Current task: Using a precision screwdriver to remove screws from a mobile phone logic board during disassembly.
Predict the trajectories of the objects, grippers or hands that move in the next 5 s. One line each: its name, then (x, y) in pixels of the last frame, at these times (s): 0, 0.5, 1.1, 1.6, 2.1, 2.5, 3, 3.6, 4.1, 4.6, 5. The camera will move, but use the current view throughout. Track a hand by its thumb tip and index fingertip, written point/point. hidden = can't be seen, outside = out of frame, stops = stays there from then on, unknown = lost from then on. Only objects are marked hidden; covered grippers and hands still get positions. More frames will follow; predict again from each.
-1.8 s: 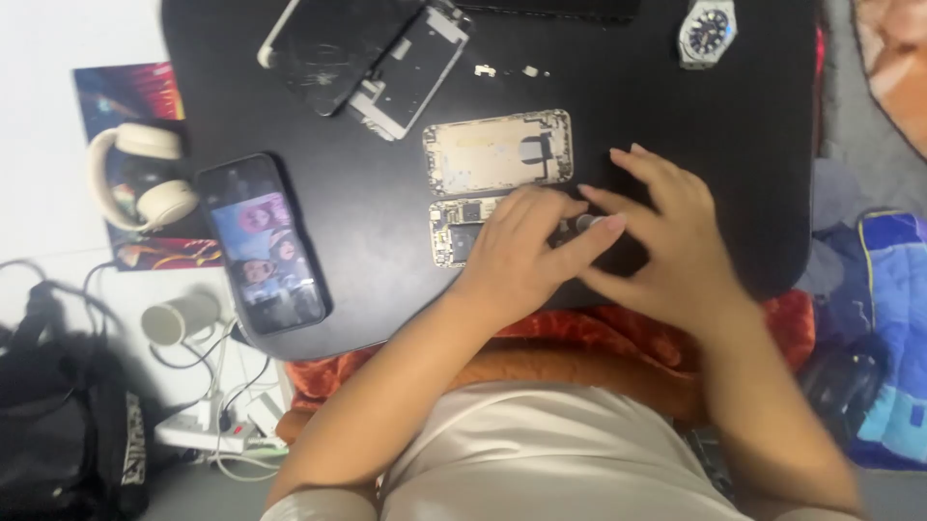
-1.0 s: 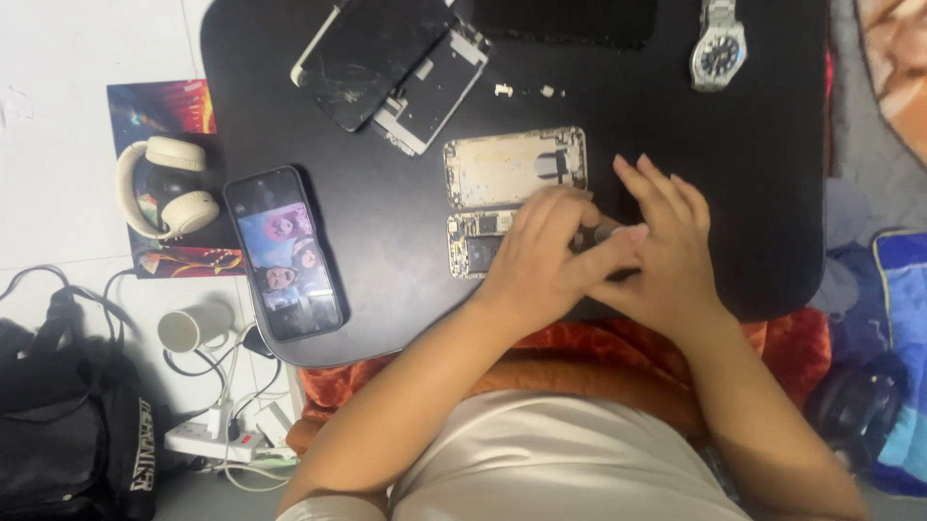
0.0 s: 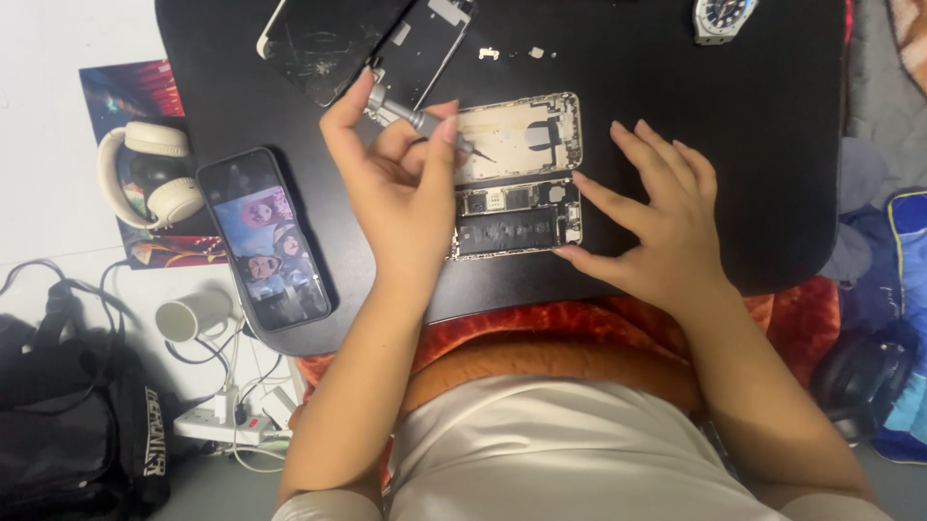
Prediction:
silver precision screwdriver: (424, 123) (452, 132) (469, 139) (470, 139) (472, 140) (473, 140) (522, 170) (553, 180) stops
left hand: (447, 126)/(375, 83) (472, 139)/(403, 91) (488, 149)/(427, 93) (494, 149)/(430, 95) (495, 151)/(433, 94) (496, 151)/(433, 94) (558, 195)/(507, 137) (566, 200)/(562, 150) (568, 204)/(567, 153) stops
right hand: (557, 247)/(575, 181) (556, 251)/(574, 182) (526, 182)/(532, 180) (532, 177)/(536, 184) (534, 177)/(538, 186) (533, 185)/(546, 178) (563, 249)/(586, 171) (552, 246)/(581, 181) stops

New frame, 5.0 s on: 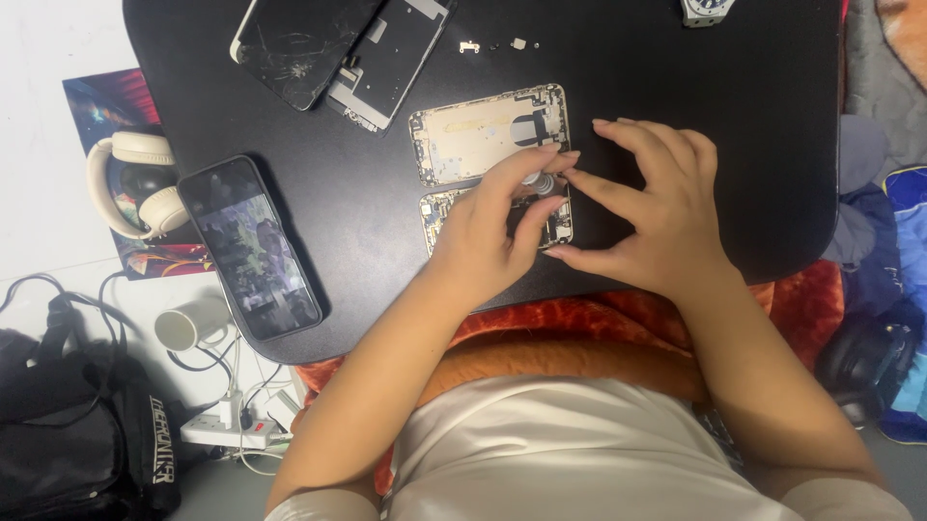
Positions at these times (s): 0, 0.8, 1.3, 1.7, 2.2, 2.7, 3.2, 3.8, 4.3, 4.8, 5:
silver precision screwdriver: (542, 184) (541, 182) (542, 184) (549, 187) (587, 201) (584, 188) (581, 195) (579, 200) (519, 150) stops
left hand: (552, 202)/(552, 152) (554, 201)/(551, 153) (555, 202)/(553, 154) (556, 206)/(567, 155) (635, 203)/(586, 227) (623, 191)/(581, 221) (608, 211)/(634, 193) (578, 192)/(629, 191) (538, 163)/(503, 89) (554, 171)/(503, 90) (553, 172)/(502, 91)
right hand: (543, 243)/(567, 177) (543, 243)/(567, 177) (542, 242)/(565, 177) (543, 240)/(566, 176) (558, 234)/(595, 212) (557, 234)/(605, 223) (556, 232)/(588, 205) (558, 237)/(584, 202) (542, 244)/(566, 182) (560, 216)/(580, 180) (551, 202)/(565, 190)

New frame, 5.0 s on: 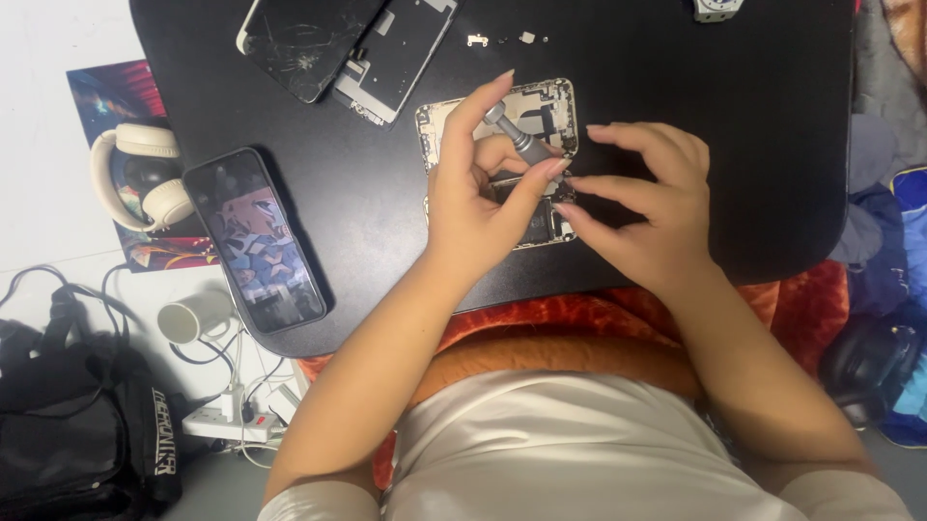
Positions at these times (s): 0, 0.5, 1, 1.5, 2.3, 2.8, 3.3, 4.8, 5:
silver precision screwdriver: (530, 148) (531, 148) (532, 147) (532, 146) (532, 145) (532, 144) (531, 145) (555, 168) (555, 167)
left hand: (559, 165)/(508, 82) (558, 164)/(508, 81) (560, 164)/(510, 83) (559, 164)/(510, 84) (558, 163)/(512, 83) (559, 164)/(512, 82) (558, 164)/(509, 84) (576, 186)/(571, 131) (576, 186)/(571, 131)
right hand: (556, 196)/(570, 184) (568, 185)/(573, 190) (568, 185)/(570, 188) (567, 185)/(570, 183) (570, 184)/(575, 189) (569, 184)/(572, 193) (568, 182)/(572, 193) (548, 236)/(568, 172) (549, 237)/(568, 171)

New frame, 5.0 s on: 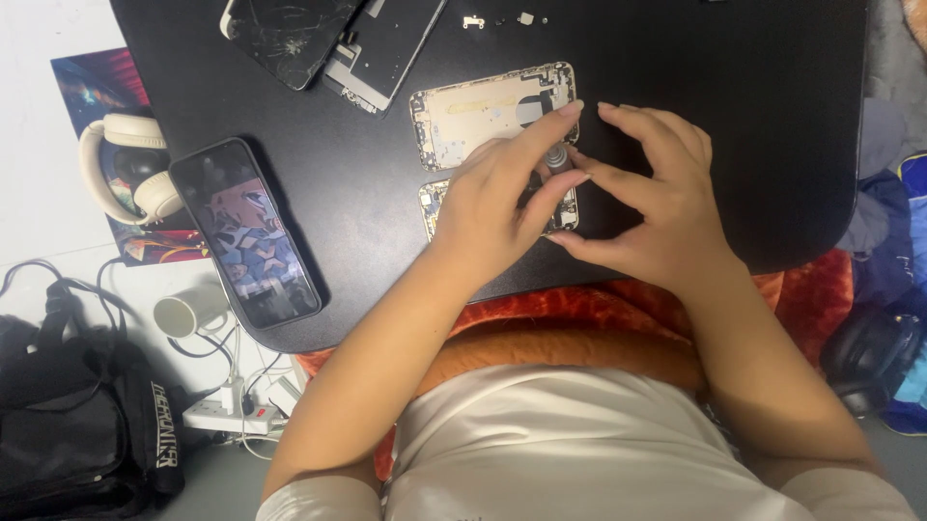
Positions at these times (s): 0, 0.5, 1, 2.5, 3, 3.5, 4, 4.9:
silver precision screwdriver: (556, 156) (559, 158) (564, 165) (565, 181) (571, 177) hidden hidden (569, 165)
left hand: (578, 175)/(573, 118) (578, 176)/(577, 118) (570, 177)/(588, 130) (564, 185)/(626, 169) (628, 177)/(558, 196) (575, 186)/(628, 156) (563, 186)/(630, 154) (558, 176)/(627, 154)
right hand: (549, 229)/(570, 159) (549, 227)/(570, 162) (547, 226)/(573, 165) (558, 222)/(579, 174) (562, 220)/(581, 183) (564, 223)/(576, 174) stops

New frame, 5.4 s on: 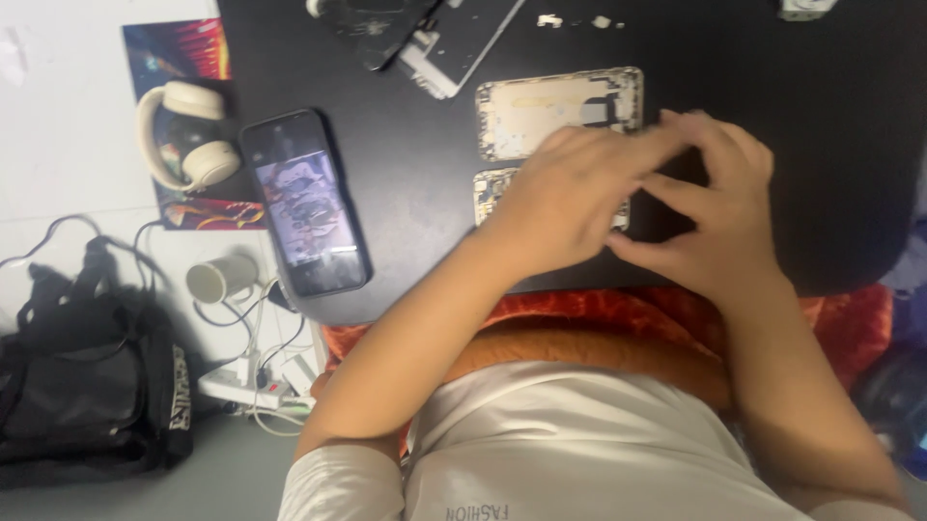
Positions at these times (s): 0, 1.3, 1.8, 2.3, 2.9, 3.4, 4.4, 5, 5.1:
left hand: (615, 192)/(681, 135) (633, 162)/(647, 87) (633, 161)/(644, 86) (632, 163)/(645, 88) (632, 160)/(641, 86) stops

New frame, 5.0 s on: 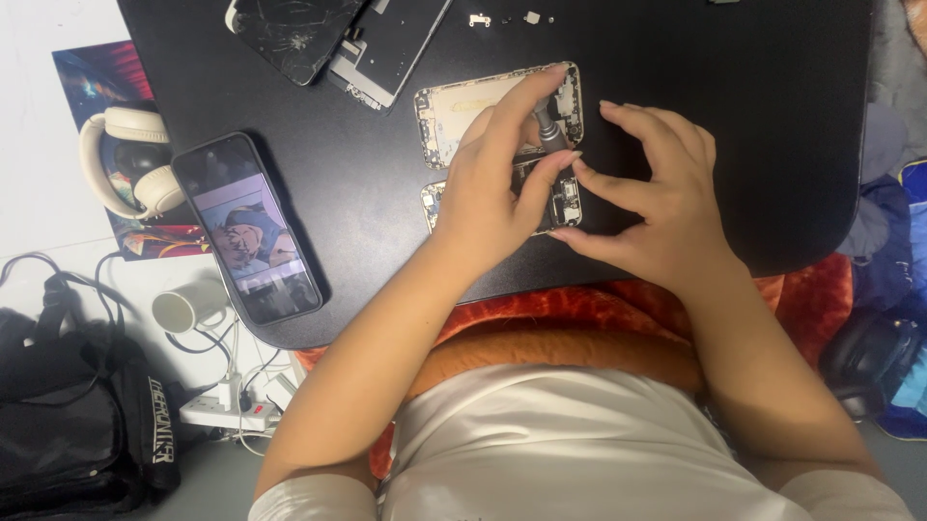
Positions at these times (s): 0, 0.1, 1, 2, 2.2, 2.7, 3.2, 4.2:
left hand: (567, 150)/(560, 80) (569, 151)/(562, 78) (565, 153)/(559, 85) (566, 154)/(559, 86) (569, 156)/(562, 89) (566, 154)/(564, 89) (564, 152)/(557, 84) (542, 140)/(552, 80)

